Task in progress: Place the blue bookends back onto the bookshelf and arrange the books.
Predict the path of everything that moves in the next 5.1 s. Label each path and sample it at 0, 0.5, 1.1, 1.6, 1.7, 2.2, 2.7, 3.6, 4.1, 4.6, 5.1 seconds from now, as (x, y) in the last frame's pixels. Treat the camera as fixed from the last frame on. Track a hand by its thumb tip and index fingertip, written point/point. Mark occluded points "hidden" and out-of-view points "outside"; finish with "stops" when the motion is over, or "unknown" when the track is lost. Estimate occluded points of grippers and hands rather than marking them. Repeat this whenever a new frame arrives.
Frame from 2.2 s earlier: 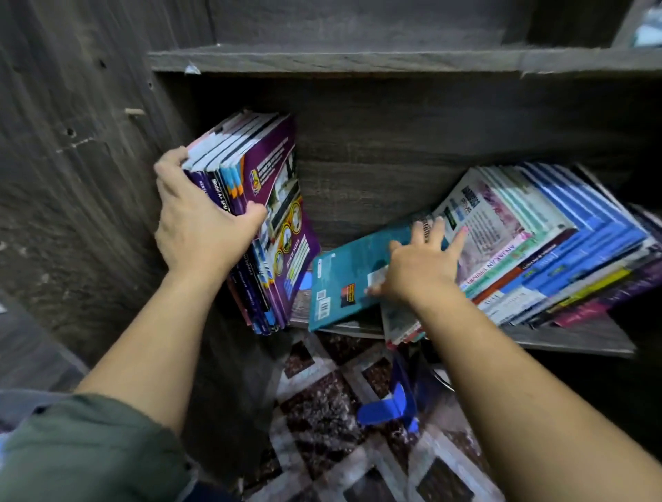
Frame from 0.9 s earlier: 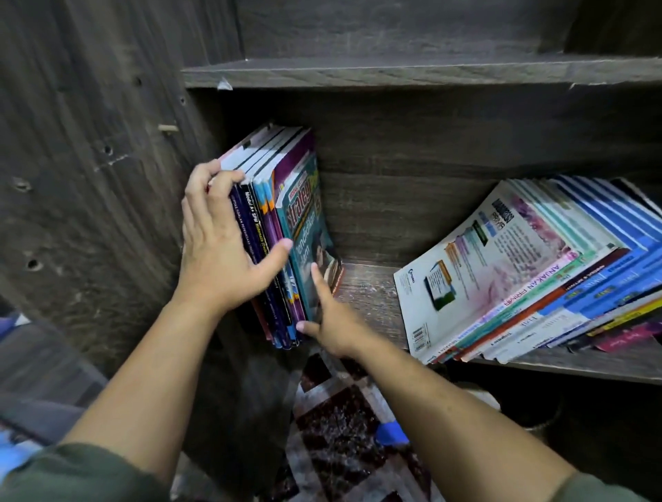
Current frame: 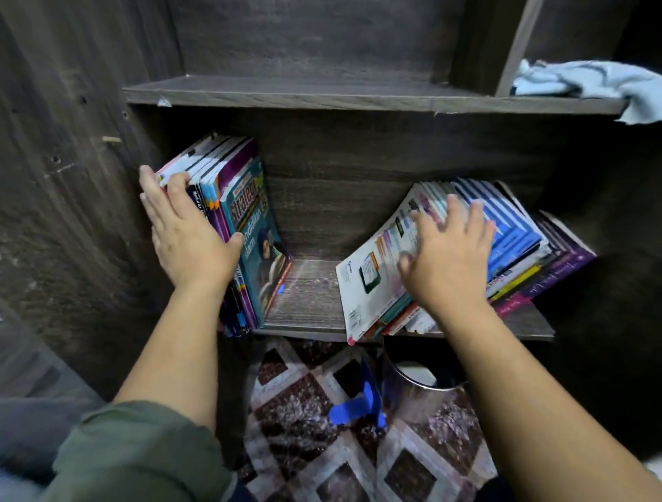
teal Strategi workbook: (254, 240) (258, 240) (256, 236) (234, 239) (234, 239) (234, 239) hidden hidden hidden hidden hidden
bunch of pink and green workbooks: (385, 264) (397, 257) (379, 252) (275, 221) (260, 226) (258, 240) (258, 239) (268, 239) (263, 236) (250, 240) (235, 246)
bunch of white, red and blue workbooks: (434, 274) (434, 274) (434, 274) (434, 274) (434, 274) (434, 274) (434, 274) (405, 263) (380, 263) (303, 222) (270, 239)
left hand: (240, 233)/(186, 176) (242, 233)/(186, 181) (241, 231)/(189, 179) (200, 211)/(179, 179) (201, 210)/(178, 180) (222, 220)/(177, 182) (257, 237)/(205, 177) (251, 236)/(206, 183) (252, 237)/(206, 182) (245, 241)/(205, 184) (231, 238)/(195, 182)
right hand: (405, 254)/(419, 211) (418, 248)/(464, 226) (382, 244)/(438, 217) (280, 226)/(301, 208) (252, 233)/(274, 211) (246, 316)/(273, 251) (324, 261)/(334, 226) (426, 257)/(505, 209) (397, 241)/(430, 248) (296, 210)/(325, 218) (250, 284)/(278, 245)

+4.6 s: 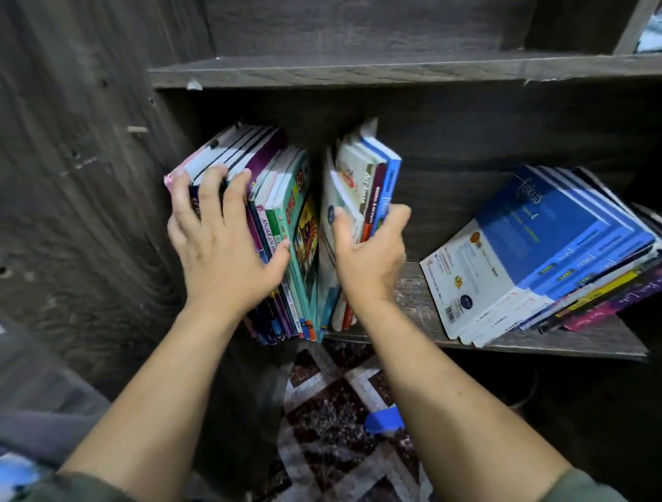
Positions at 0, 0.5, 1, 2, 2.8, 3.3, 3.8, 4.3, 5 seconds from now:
bunch of pink and green workbooks: (292, 243) (274, 250) (280, 254) (280, 243) stops
bunch of white, red and blue workbooks: (357, 223) (313, 240) (317, 248) (323, 248) (306, 241) (319, 247) (335, 242) (338, 239) (313, 245)
bunch of three blue Fokus books: (522, 254) (522, 254) (522, 254) (522, 254) (522, 254) (522, 254) (506, 253) (503, 248) (359, 239)
left hand: (285, 243)/(241, 178) (270, 240)/(230, 176) (308, 238)/(244, 181) (297, 275)/(265, 202) (285, 271)/(240, 190) (292, 248)/(290, 198) (334, 254)/(310, 199) (326, 248)/(311, 201) (305, 247)/(307, 198)
right hand: (342, 206)/(377, 217) (289, 291)/(319, 246) (300, 327)/(331, 258) (339, 289)/(348, 252) (287, 301)/(322, 217) (388, 295)/(383, 269) (546, 251)/(622, 206) (512, 233)/(633, 206) (340, 235)/(383, 206)

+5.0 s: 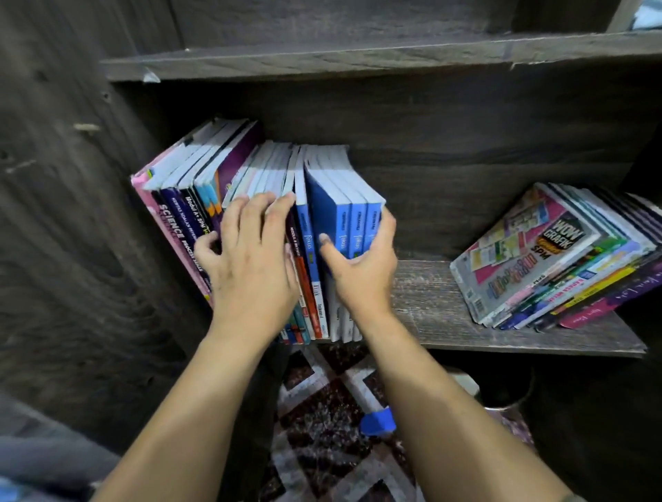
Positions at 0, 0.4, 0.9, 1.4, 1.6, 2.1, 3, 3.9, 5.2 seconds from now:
bunch of three blue Fokus books: (346, 238) (329, 242) (320, 238) stops
bunch of small colourful guidebooks: (538, 257) (538, 257) (538, 257) (536, 254) (534, 258) (527, 249) (466, 242) (376, 253) (375, 252)
bunch of purple and yellow-black books: (612, 282) (612, 282) (612, 282) (612, 282) (612, 282) (612, 282) (612, 282) (612, 282) (610, 258)
left hand: (282, 251)/(283, 197) (270, 244)/(266, 196) (347, 254)/(336, 199) (357, 257)/(335, 199) (357, 258)/(335, 202) (355, 258)/(332, 199) (348, 265)/(334, 201) (322, 246)/(336, 183) (365, 255)/(333, 186)
right hand: (321, 236)/(367, 204) (307, 293)/(340, 206) (404, 278)/(409, 238) (544, 246)/(639, 215) (536, 247)/(630, 218) (534, 226)/(619, 201) (457, 236)/(506, 201) (351, 299)/(389, 229) (589, 270)/outside

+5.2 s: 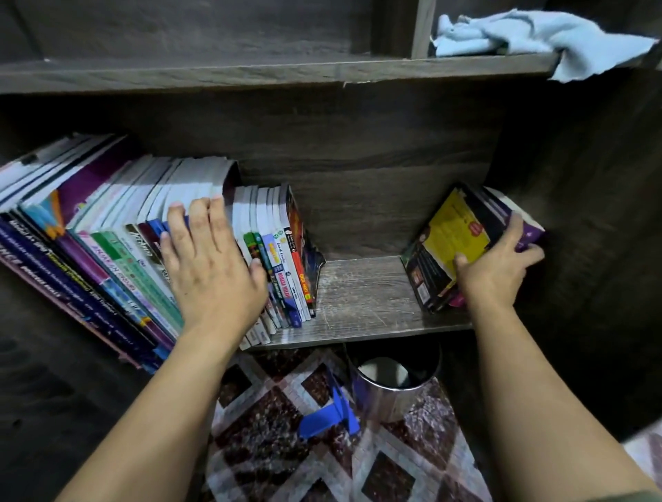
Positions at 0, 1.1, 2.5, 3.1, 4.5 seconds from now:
bunch of purple and yellow-black books: (471, 243) (321, 247) (307, 254) (317, 245) (322, 253)
left hand: (254, 261)/(208, 197) (235, 264)/(204, 193) (141, 238)/(3, 215) (209, 252)/(128, 214) (283, 271)/(268, 217)
right hand: (458, 255)/(515, 214) (300, 256)/(334, 205) (182, 323)/(210, 247) (289, 249)/(321, 209) (337, 399)/(336, 376)

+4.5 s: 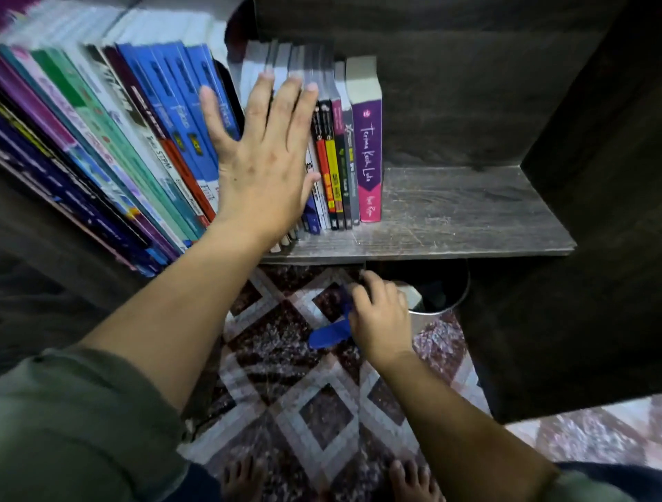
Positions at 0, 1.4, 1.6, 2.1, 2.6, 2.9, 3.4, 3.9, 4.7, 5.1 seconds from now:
bunch of small colourful guidebooks: (288, 145) (288, 145) (288, 145) (288, 145) (305, 135) (301, 137) (299, 136) (303, 134) (313, 134) (321, 133)
bunch of purple and yellow-black books: (352, 150) (352, 150) (352, 150) (352, 150) (361, 145) (359, 147) (359, 149) (364, 147) (371, 147) (380, 147)
blue metal bookend: (343, 323) (406, 408) (543, 485) (557, 205) (581, 166) (551, 155) (440, 128) (420, 125) (436, 140) (450, 144)
left hand: (311, 166)/(295, 80) (310, 170)/(305, 77) (295, 167)/(306, 74) (347, 130)/(309, 95) (398, 121)/(315, 86) (397, 116)/(317, 75) (390, 95)/(324, 80) (387, 74)/(337, 78) (399, 94)/(283, 65) (425, 109)/(318, 69)
right hand: (358, 319)/(359, 296) (388, 284)/(376, 279) (443, 242)/(426, 233) (486, 181)/(498, 133) (472, 199)/(493, 127) (463, 199)/(460, 116) (404, 163)/(397, 119) (397, 159)/(395, 128) (403, 175)/(399, 147) (403, 176)/(401, 140)

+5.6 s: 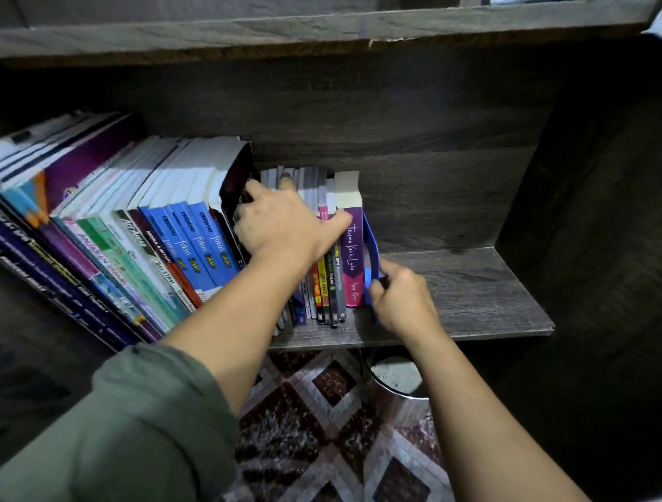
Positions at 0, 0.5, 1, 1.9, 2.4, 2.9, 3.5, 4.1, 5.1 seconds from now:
blue metal bookend: (371, 261) (373, 263) (365, 270) hidden hidden hidden hidden (364, 292) (361, 282)
left hand: (347, 213)/(284, 187) (341, 297)/(316, 213) (343, 283)/(309, 210) (338, 312)/(300, 220) (313, 318)/(260, 246) (297, 307)/(267, 250) (288, 309)/(226, 250) (267, 310)/(204, 242) (316, 295)/(277, 213)
right hand: (374, 282)/(362, 253) (372, 278)/(358, 248) (359, 279)/(356, 245) (355, 268)/(363, 211) (340, 284)/(335, 210) (324, 288)/(329, 205) (325, 285)/(341, 203) (358, 293)/(357, 215) (343, 246)/(327, 180)

